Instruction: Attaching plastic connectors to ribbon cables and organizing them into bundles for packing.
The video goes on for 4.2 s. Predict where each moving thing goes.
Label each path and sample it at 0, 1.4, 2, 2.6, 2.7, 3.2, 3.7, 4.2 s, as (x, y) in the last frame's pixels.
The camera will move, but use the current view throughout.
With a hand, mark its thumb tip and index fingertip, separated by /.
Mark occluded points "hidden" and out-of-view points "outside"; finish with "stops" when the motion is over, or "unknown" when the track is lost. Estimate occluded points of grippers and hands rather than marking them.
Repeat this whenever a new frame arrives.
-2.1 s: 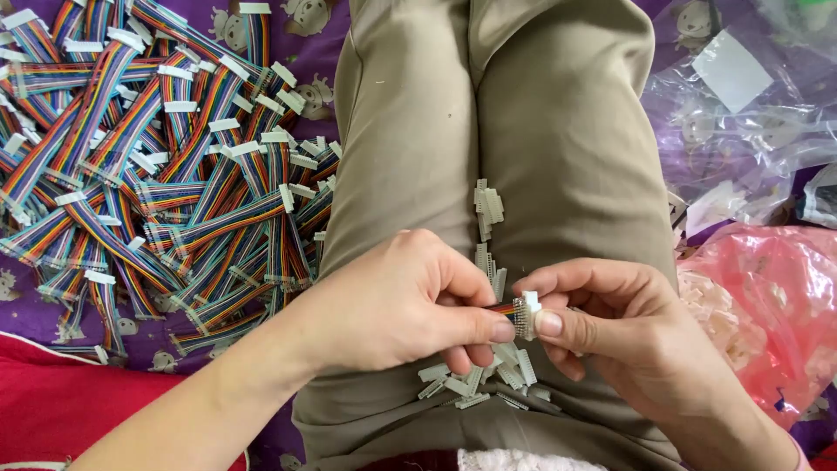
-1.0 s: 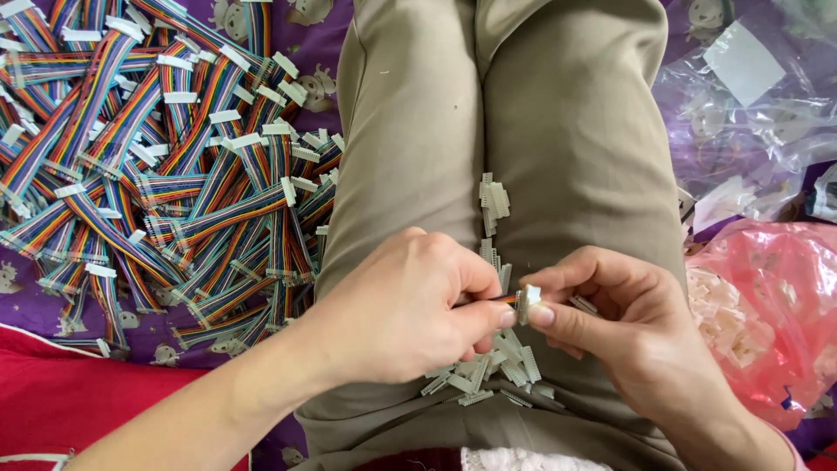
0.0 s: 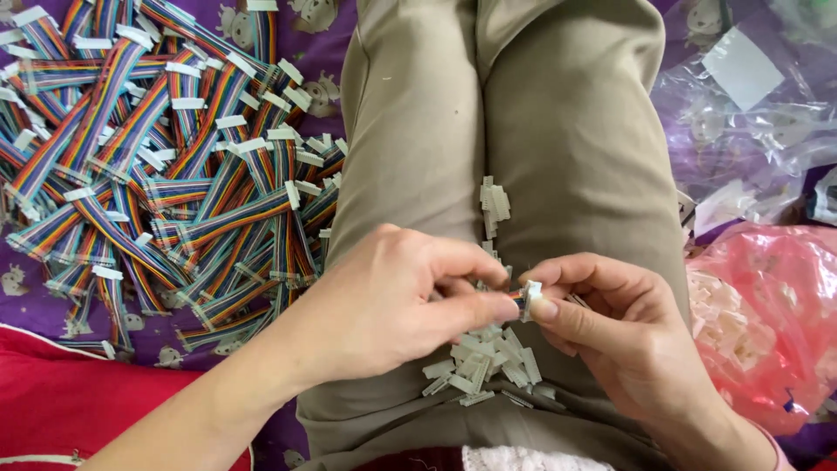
rainbow ribbon cable: (513, 298) (519, 315) (534, 313) (501, 300) (490, 300) (443, 295) (437, 287) (437, 291)
white plastic connector: (531, 298) (557, 304) (557, 302) (553, 301) (553, 299) (539, 298) (538, 286) (538, 285)
left hand: (498, 315)/(500, 305) (524, 305)/(524, 310) (541, 301)/(545, 304) (532, 309)/(528, 316) (529, 308)/(521, 324) (518, 305)/(496, 333) (513, 299)/(491, 309) (514, 304)/(491, 311)
right hand: (550, 310)/(533, 283) (572, 315)/(554, 292) (571, 313)/(559, 293) (562, 313)/(554, 296) (563, 311)/(552, 294) (547, 308)/(539, 293) (547, 295)/(535, 277) (551, 295)/(535, 274)

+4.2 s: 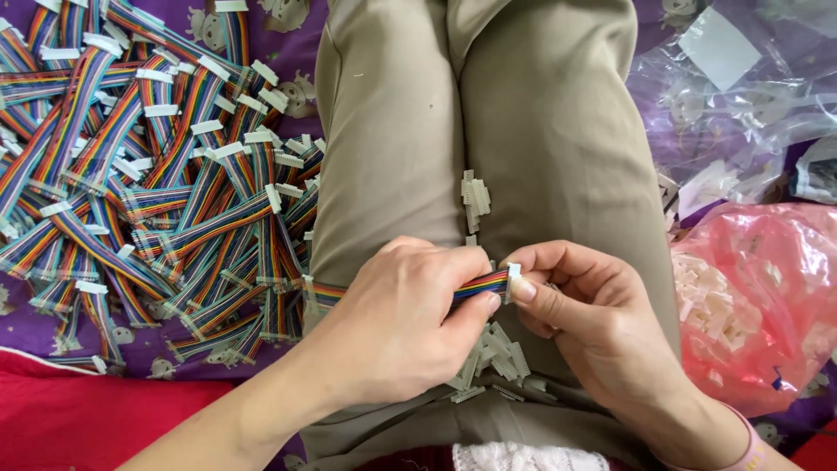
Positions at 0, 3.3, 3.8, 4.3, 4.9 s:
left hand: (486, 301)/(464, 309) (489, 246)/(495, 222) (496, 255)/(507, 229) (698, 345)/(733, 315) (732, 419)/(728, 415)

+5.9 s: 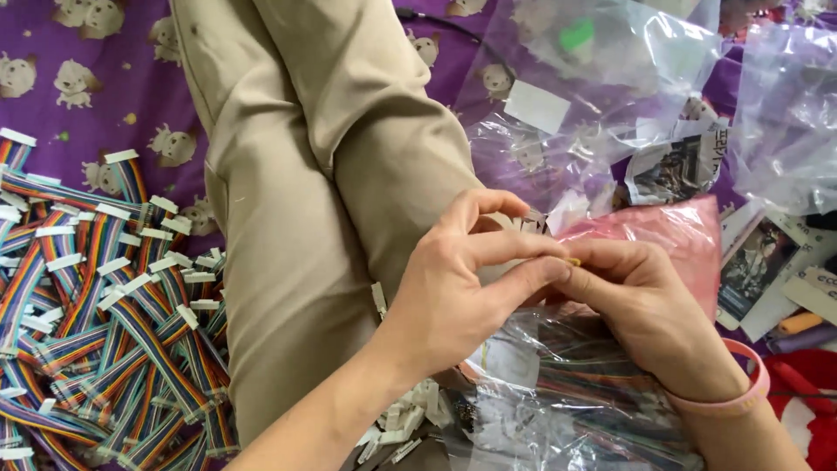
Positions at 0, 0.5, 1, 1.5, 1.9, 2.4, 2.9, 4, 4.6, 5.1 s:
clear plastic cable packaging bag: (569, 373) (596, 355) (601, 347) (603, 353) (544, 327) (544, 327) (544, 327) (544, 327) (544, 327) (612, 359)
cable bundle with orange and white wrapper: (575, 360) (566, 338) (566, 338) (564, 339) (548, 312) (548, 312) (548, 312) (548, 312) (548, 312) (536, 321)
bundle of rainbow cables: (569, 425) (584, 417) (585, 416) (586, 415) (595, 395) stops
grey printed paper wrapper: (497, 419) (505, 422) (507, 421) (512, 420) (524, 415) (538, 407) (552, 401) stops
dark newspaper scrap: (676, 164) (675, 162) (666, 172) (656, 211) (536, 278) (534, 274) (500, 260) (388, 33) (384, 63) hidden
clear bag of paper scraps with barcode label: (628, 20) (628, 20) (628, 20) (628, 20) (628, 20) (628, 20) outside (408, 63) (413, 88) (461, 39)
empty clear bag with white label: (575, 105) (575, 105) (575, 105) (575, 105) (575, 105) (538, 134) (560, 151) stops
yellow rubber band: (573, 262) (743, 142) hidden hidden hidden hidden hidden hidden hidden hidden
yellow rubber band: hidden hidden hidden hidden hidden hidden hidden (434, 357) (434, 357) (490, 317)
left hand: (558, 281)/(562, 247) (535, 383)/(542, 307) (534, 375)/(544, 307) (533, 384)/(541, 304) (533, 292)/(531, 267) (514, 297)/(502, 290) (485, 285)/(485, 270) (439, 110)/(444, 56) (468, 378)/(432, 303) (489, 370)/(490, 299)
right hand: (561, 273)/(541, 264) (726, 132)/(718, 125) (710, 133)/(716, 138) (700, 217)/(724, 171) (584, 273)/(565, 247) (633, 152)/(629, 139) outside (494, 19)/(475, 16) (488, 6)/(473, 1) (573, 299)/(534, 240)

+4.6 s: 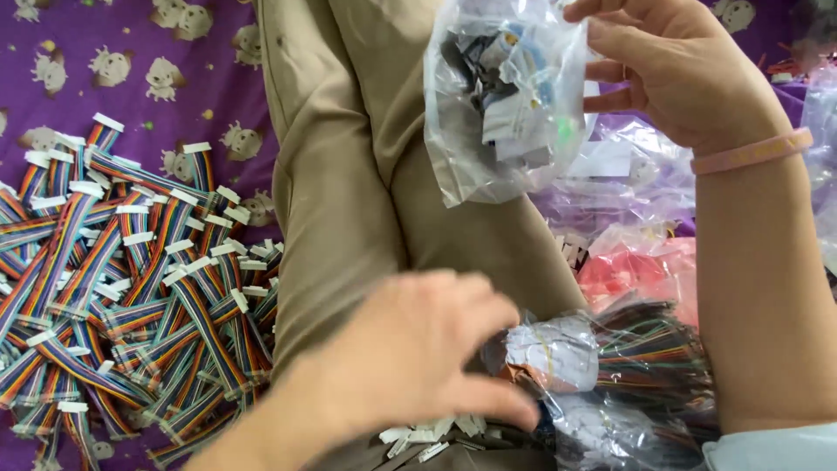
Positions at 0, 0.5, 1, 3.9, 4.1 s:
clear plastic cable packaging bag: (615, 399) (687, 390) (684, 403) hidden outside
cable bundle with orange and white wrapper: (602, 356) (610, 337) (418, 265) (446, 251) (481, 247)
bundle of rainbow cables: (634, 432) (634, 432) (634, 432) (426, 322) (481, 298)
clear bag of paper scraps with barcode label: (506, 98) (550, 50) stops
yellow rubber band: (549, 356) (586, 329) (357, 250) hidden hidden
left hand: (536, 386)/(503, 308) (557, 383)/(565, 312) (348, 270)/(351, 223) (414, 335)/(449, 270) (491, 372)/(519, 292)
right hand: (593, 22)/(577, 17) (643, 323)/(604, 259) (804, 297)/(746, 264) unknown

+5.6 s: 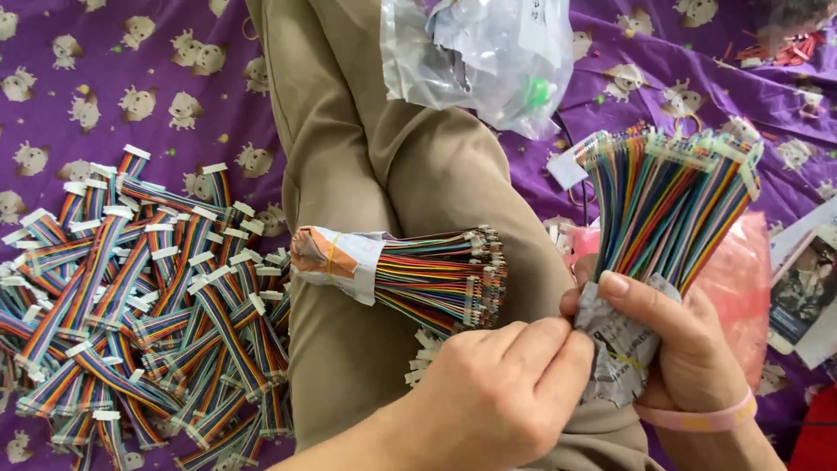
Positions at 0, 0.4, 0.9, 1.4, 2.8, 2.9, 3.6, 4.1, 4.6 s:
bundle of rainbow cables: (650, 255) (611, 281) (618, 269) (742, 329) (413, 230) (397, 225) (157, 217) (152, 226) (156, 231)
grey printed paper wrapper: (621, 340) (618, 372) (616, 339) (709, 426) (549, 343) (571, 336) (635, 163) (637, 167) (644, 168)
small white paper label: (573, 164) (573, 164) (573, 164) (573, 164) (573, 164) (573, 164) (573, 164) (575, 154) (589, 148)
yellow rubber band: (621, 357) (629, 389) hidden hidden hidden hidden hidden hidden hidden
left hand: (573, 358)/(578, 327) (579, 393)/(586, 386) (598, 451)/(598, 450) (614, 343)/(605, 272) (390, 244)/(463, 179) (349, 230)/(413, 161) (78, 233)/(129, 139) (94, 246)/(144, 162) (114, 251)/(161, 171)
right hand: (616, 289)/(604, 264) (605, 312)/(575, 282) (618, 267)/(582, 259) (746, 374)/(649, 286) (586, 365)/(586, 305) (622, 349)/(617, 318) (617, 146)/(631, 123) (618, 142)/(628, 118) (611, 142)/(618, 137)

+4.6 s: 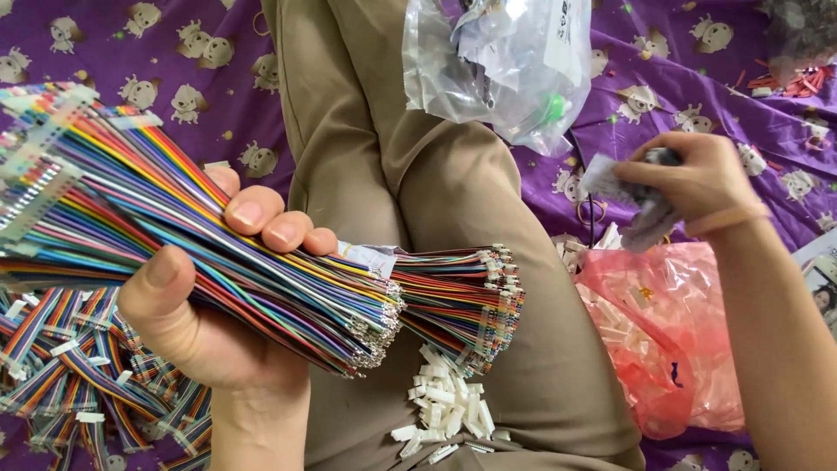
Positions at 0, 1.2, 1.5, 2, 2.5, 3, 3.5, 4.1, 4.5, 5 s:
cable bundle with orange and white wrapper: (425, 298) (425, 298) (417, 299) (627, 317) (577, 312) (537, 330) (575, 325) (625, 384) (602, 422) (627, 377)
bundle of rainbow cables: (196, 238) (200, 232) (175, 251) (353, 307) (411, 296) (401, 283) stops
grey printed paper wrapper: (654, 196) (602, 267) hidden hidden hidden hidden hidden hidden hidden hidden
small white paper label: (608, 177) (650, 161) stops
yellow rubber band: hidden hidden (347, 270) (574, 252) (545, 257) (524, 255) (531, 274) (568, 320) (680, 269) (809, 212)
left hand: (173, 260)/(219, 183) (206, 255)/(239, 186) (191, 275)/(211, 193) (351, 309)/(384, 270) (407, 301)/(455, 258) (507, 266)/(492, 276) (489, 310)/(496, 310) (533, 297)/(555, 313) (567, 311)/(584, 315) (658, 238)/(651, 193)
right hand: (624, 169)/(629, 165) (566, 232)/(564, 190) (393, 336)/(451, 284) (638, 334)/(604, 306) (562, 291)/(537, 294) (515, 305)/(510, 276) (541, 321)/(516, 281) (615, 413)/(601, 381) (592, 441)/(564, 415) (627, 387)/(586, 391)

